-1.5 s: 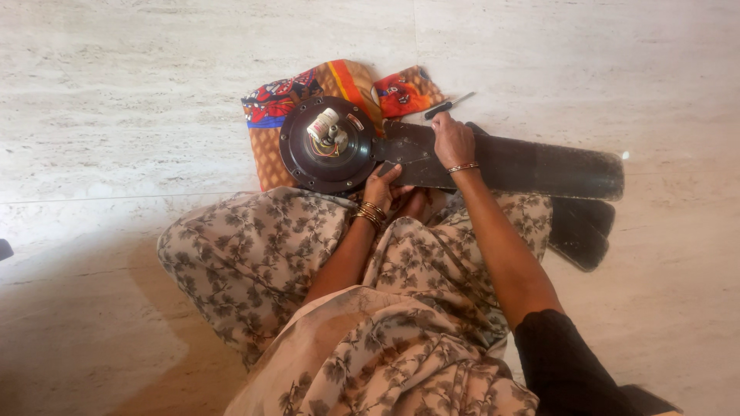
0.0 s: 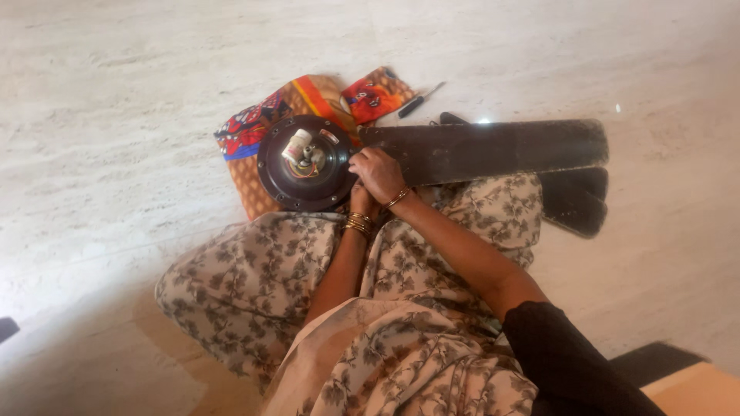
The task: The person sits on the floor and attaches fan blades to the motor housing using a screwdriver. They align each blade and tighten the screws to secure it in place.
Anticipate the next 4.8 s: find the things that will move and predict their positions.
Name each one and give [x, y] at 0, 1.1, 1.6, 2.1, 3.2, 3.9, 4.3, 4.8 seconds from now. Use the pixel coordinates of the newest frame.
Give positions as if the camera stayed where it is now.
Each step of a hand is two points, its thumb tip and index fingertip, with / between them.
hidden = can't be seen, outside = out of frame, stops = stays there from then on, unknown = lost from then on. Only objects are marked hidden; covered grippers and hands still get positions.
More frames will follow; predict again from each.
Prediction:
black-handled screwdriver: [419, 101] [419, 101] [419, 101] [419, 101] [419, 101] [431, 96] [423, 104] [372, 148]
right hand: [351, 168]/[355, 165] [355, 175]/[359, 172] [358, 174]/[360, 170] [353, 173]/[360, 168] [354, 175]/[360, 168] [403, 114]/[405, 118] [415, 110]/[406, 110] [378, 140]/[374, 127]

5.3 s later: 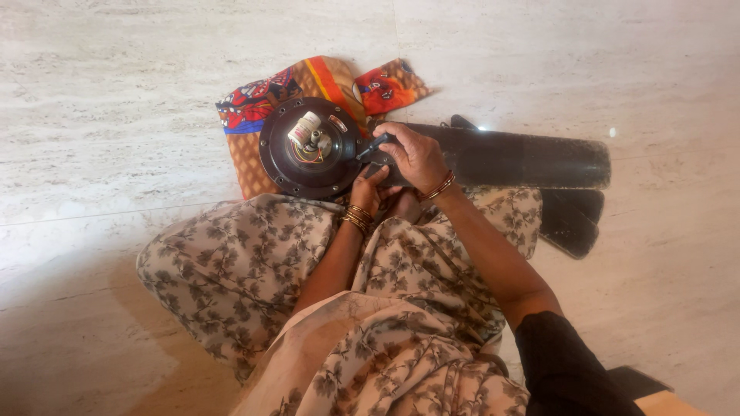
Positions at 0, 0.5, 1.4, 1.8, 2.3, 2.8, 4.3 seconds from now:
black-handled screwdriver: [370, 147] [372, 150] [364, 148] [359, 149] [355, 148] [353, 145] [356, 135]
left hand: [385, 167]/[386, 160] [385, 168]/[387, 162] [383, 170]/[383, 159] [383, 166]/[383, 156] [383, 168]/[384, 156] [382, 169]/[381, 158] [353, 137]/[346, 125]
right hand: [378, 145]/[380, 126] [380, 148]/[381, 132] [357, 153]/[358, 130] [361, 152]/[354, 133] [359, 150]/[354, 131] [357, 145]/[355, 129] [351, 137]/[357, 121]

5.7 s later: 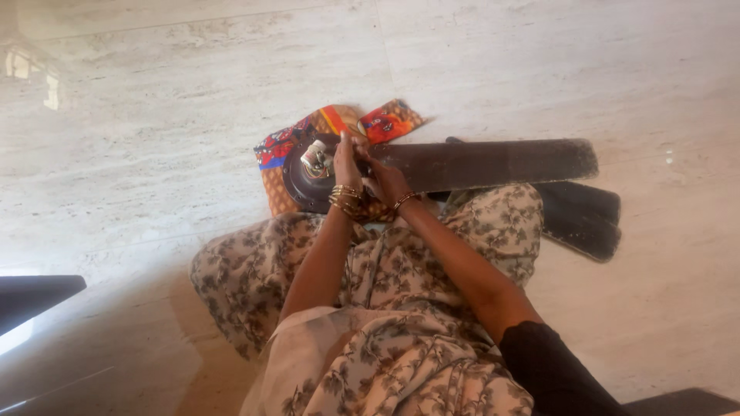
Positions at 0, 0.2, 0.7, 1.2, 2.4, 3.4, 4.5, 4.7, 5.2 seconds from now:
left hand: [342, 129]/[361, 141] [311, 148]/[327, 153] [306, 204]/[311, 206] stops
right hand: [364, 180]/[362, 152] [365, 165]/[370, 150] [369, 161]/[369, 139] [366, 161]/[367, 141] [355, 163]/[353, 145] [366, 160]/[374, 158] [366, 164]/[368, 161] [358, 162]/[365, 161] [352, 154]/[361, 157]

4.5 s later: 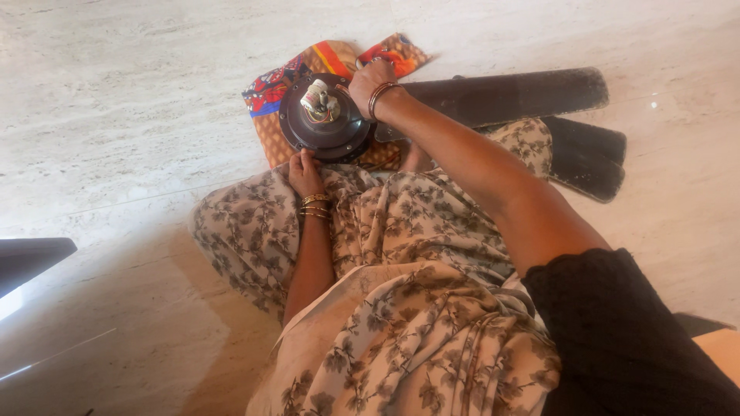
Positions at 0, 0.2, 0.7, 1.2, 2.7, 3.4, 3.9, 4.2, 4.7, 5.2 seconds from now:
black-handled screwdriver: hidden hidden hidden hidden hidden [438, 114] [616, 92] [599, 145] [588, 160] [583, 168]
round fan motor housing: [326, 118] [324, 118] [325, 117] [326, 116] [327, 116] [324, 125] stops
dark fan blade: [575, 170] [575, 170] [575, 170] [575, 170] [575, 170] [575, 170] [575, 170] [575, 170] [578, 177] [569, 200]
left hand: [303, 151]/[310, 155] [303, 151]/[311, 155] [301, 150]/[310, 154] [301, 150]/[310, 154] [301, 151]/[310, 155] [301, 163]/[309, 166] [300, 167]/[307, 170] [303, 168]/[309, 171] [302, 174]/[291, 174] [313, 167]/[294, 167]
right hand: [366, 99]/[368, 96] [358, 97]/[365, 96] [349, 88]/[360, 92] [343, 85]/[357, 91] [360, 87]/[365, 92] [454, 131]/[444, 135] [591, 97]/[582, 107] [587, 148]/[590, 147] [587, 163]/[594, 155] [583, 173]/[589, 170]

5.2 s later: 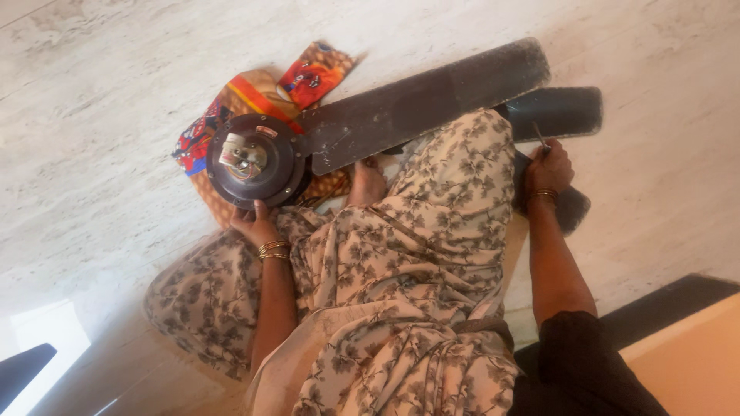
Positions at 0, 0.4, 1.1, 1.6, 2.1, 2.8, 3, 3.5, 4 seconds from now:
black-handled screwdriver: [542, 141] [563, 155] [537, 169] [549, 144] [563, 115] [548, 15] [495, 40] [470, 64] [456, 49]
dark fan blade: [424, 102] [406, 70] [251, 67] [171, 85] [132, 81] [110, 44] stops
dark fan blade: [523, 188] [516, 233] [506, 250] [505, 254] [519, 174] [498, 79] [454, 98] [435, 125] [429, 110]
left hand: [259, 201]/[242, 204] [278, 187]/[264, 196] [249, 189]/[253, 185] [292, 178]/[291, 187] [277, 178]/[287, 181] [305, 167]/[315, 169] [305, 165]/[317, 161] [332, 161]/[336, 156] [331, 151]/[335, 148]
right hand: [543, 147]/[550, 141] [550, 163]/[556, 163] [524, 176]/[531, 181] [513, 172]/[513, 168] [547, 125]/[574, 130] [532, 34]/[561, 37] [482, 57]/[506, 56] [465, 82]/[483, 74] [452, 66]/[470, 57]

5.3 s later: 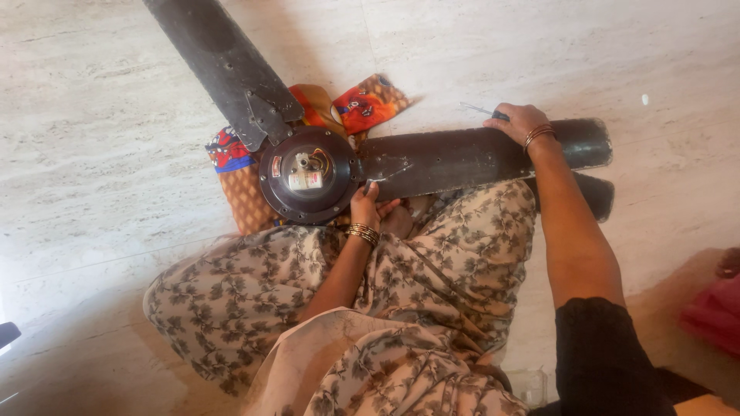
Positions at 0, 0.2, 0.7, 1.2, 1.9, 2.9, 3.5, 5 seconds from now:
black-handled screwdriver: [490, 113] [491, 114] [487, 116] [480, 115] [438, 111] stops
right hand: [483, 126]/[499, 124] [482, 127]/[499, 123] [480, 126]/[496, 124] [477, 122]/[492, 121] [437, 117]/[442, 116] [403, 142]/[413, 136] [400, 143]/[406, 139] [399, 146]/[402, 144]

